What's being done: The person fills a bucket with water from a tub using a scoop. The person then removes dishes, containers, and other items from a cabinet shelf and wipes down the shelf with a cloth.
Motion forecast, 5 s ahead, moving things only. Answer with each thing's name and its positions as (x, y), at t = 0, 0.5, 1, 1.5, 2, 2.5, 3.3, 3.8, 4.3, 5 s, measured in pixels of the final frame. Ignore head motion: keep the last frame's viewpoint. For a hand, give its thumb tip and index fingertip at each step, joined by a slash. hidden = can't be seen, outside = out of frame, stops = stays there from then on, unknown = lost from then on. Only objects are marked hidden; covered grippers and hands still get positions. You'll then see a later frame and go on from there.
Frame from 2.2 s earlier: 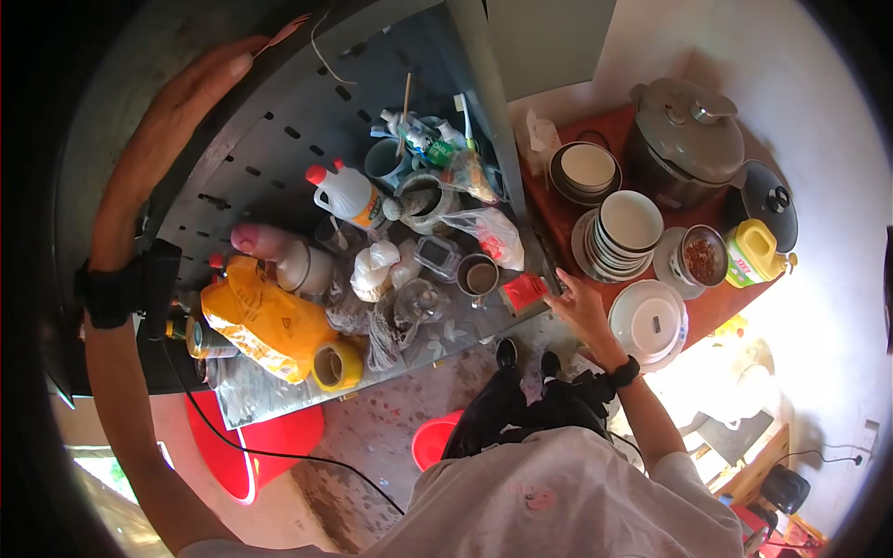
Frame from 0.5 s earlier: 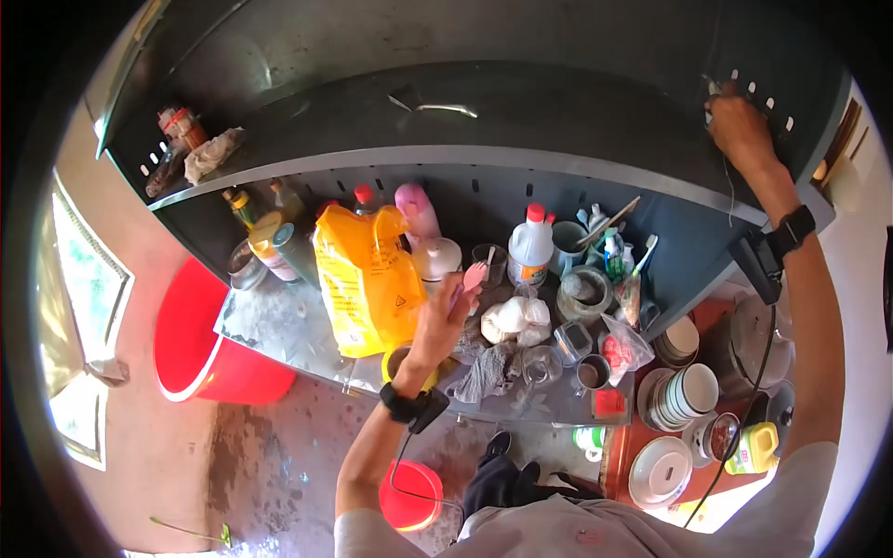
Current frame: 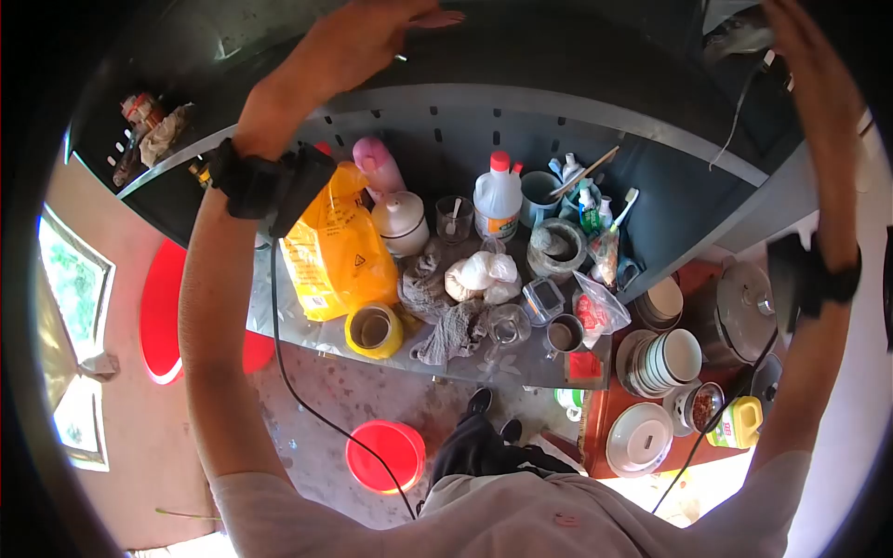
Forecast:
small pink plastic spoon: (438, 18) (396, 18) (405, 43) (422, 82) (469, 256) (506, 235) hidden hidden hidden hidden
clear printed plastic packet: (737, 35) (570, 259) (512, 286) stops
small metal utensil: hidden hidden hidden hidden (472, 272) (456, 220) hidden hidden hidden hidden
off-white wiping cloth: (165, 134) (165, 134) (165, 134) (165, 134) (165, 134) (165, 134) (165, 134) (149, 128) (162, 129) (302, 53)
left hand: (401, 32)/(433, 4) (382, 43)/(395, 13) (394, 57)/(407, 39) (409, 79)/(415, 56) (479, 202)/(470, 185) (486, 254)/(495, 229) (158, 133)/(144, 109) (131, 132)/(140, 119) (168, 133)/(158, 117) (295, 58)/(300, 35)
right hand: (776, 17)/(775, 15) (596, 278)/(587, 265) (534, 347)/(528, 326) (569, 372)/(566, 355) (582, 379)/(580, 360) (583, 394)/(583, 376) (562, 387)/(561, 374) (519, 380)/(517, 363) (538, 382)/(534, 365) (603, 312)/(605, 289)

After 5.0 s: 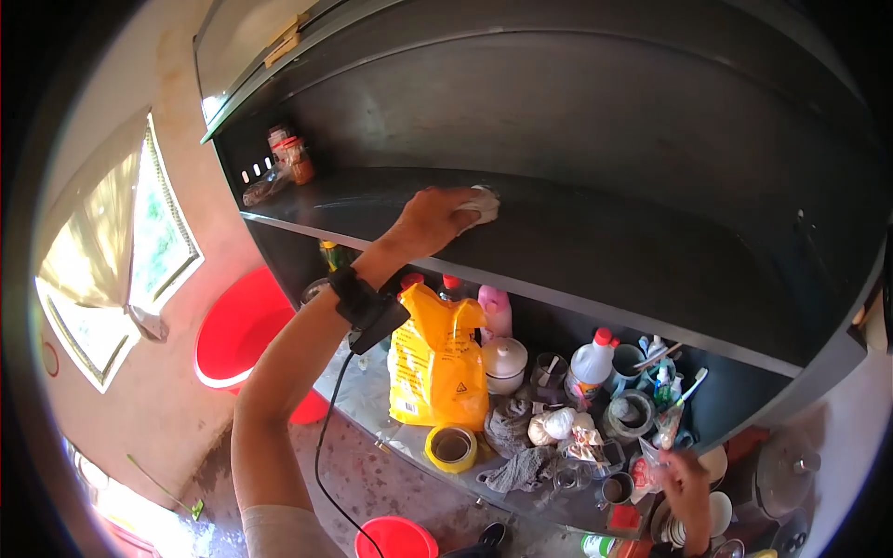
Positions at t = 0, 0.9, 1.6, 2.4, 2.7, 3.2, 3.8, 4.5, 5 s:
off-white wiping cloth: (479, 206) (335, 191) (442, 179) (710, 211) (748, 236) (760, 293) (577, 283) outside outside
left hand: (476, 213)/(481, 190) (328, 175)/(330, 173) (454, 173)/(450, 175) (722, 210)/(721, 199) (766, 229)/(760, 226) (774, 279)/(778, 286) (550, 311)/(575, 275) outside outside
right hand: (657, 472)/(663, 455) (805, 363)/(827, 348) (802, 374)/(820, 361) (773, 365)/(811, 358) (773, 363)/(807, 360) (796, 369)/(808, 356) (808, 361)/(816, 343) (775, 457)/(784, 429) outside

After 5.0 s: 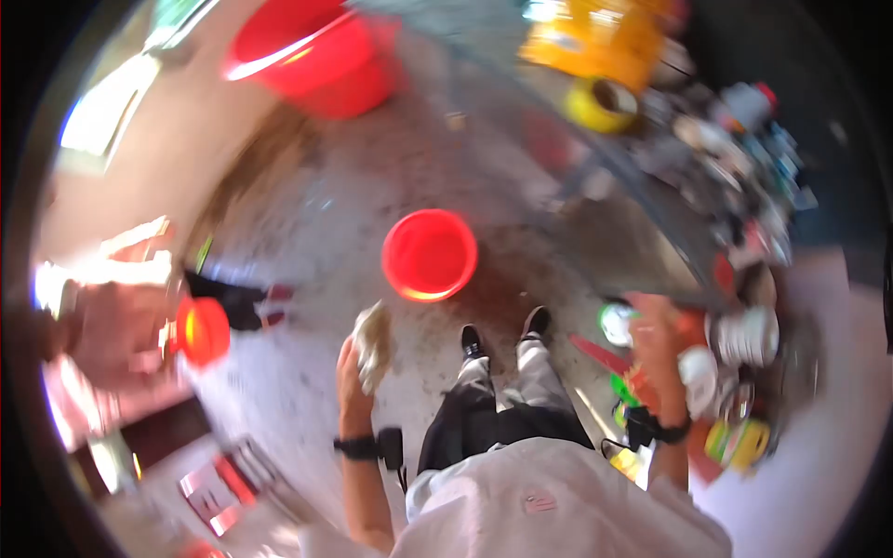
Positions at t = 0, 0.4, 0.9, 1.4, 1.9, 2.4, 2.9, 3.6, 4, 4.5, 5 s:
off-white wiping cloth: (371, 345) (404, 359) (482, 393) (546, 383) (440, 361) (414, 322) (416, 347) (428, 353) (432, 353) (432, 336) (429, 308)
left hand: (356, 340)/(364, 326) (410, 372)/(404, 345) (466, 388)/(478, 375) (532, 387)/(536, 375) (429, 358)/(436, 345) (403, 311)/(417, 309) (405, 339)/(414, 332) (419, 343)/(426, 337) (420, 344)/(432, 340) (422, 325)/(434, 319) (440, 312)/(443, 289)
right hand: (635, 323)/(636, 302) (562, 426)/(562, 410) (600, 447)/(603, 434) (544, 412)/(542, 385) (475, 365)/(478, 352) (492, 263)/(490, 274) (477, 283)/(465, 289) (479, 283)/(476, 287) (473, 271)/(472, 279) (490, 270)/(484, 279) (530, 316)/(528, 314)

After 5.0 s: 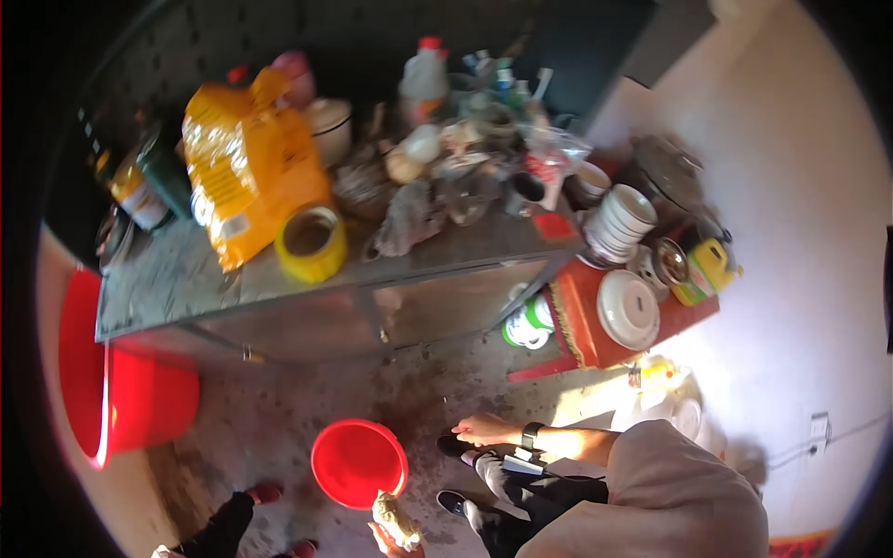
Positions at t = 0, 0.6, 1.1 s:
off-white wiping cloth: (395, 519) (388, 549) outside
left hand: (404, 512)/(384, 498) (377, 551)/(385, 534) outside
right hand: (458, 434)/(457, 432) (512, 490)/(514, 488) (423, 448)/(427, 456)

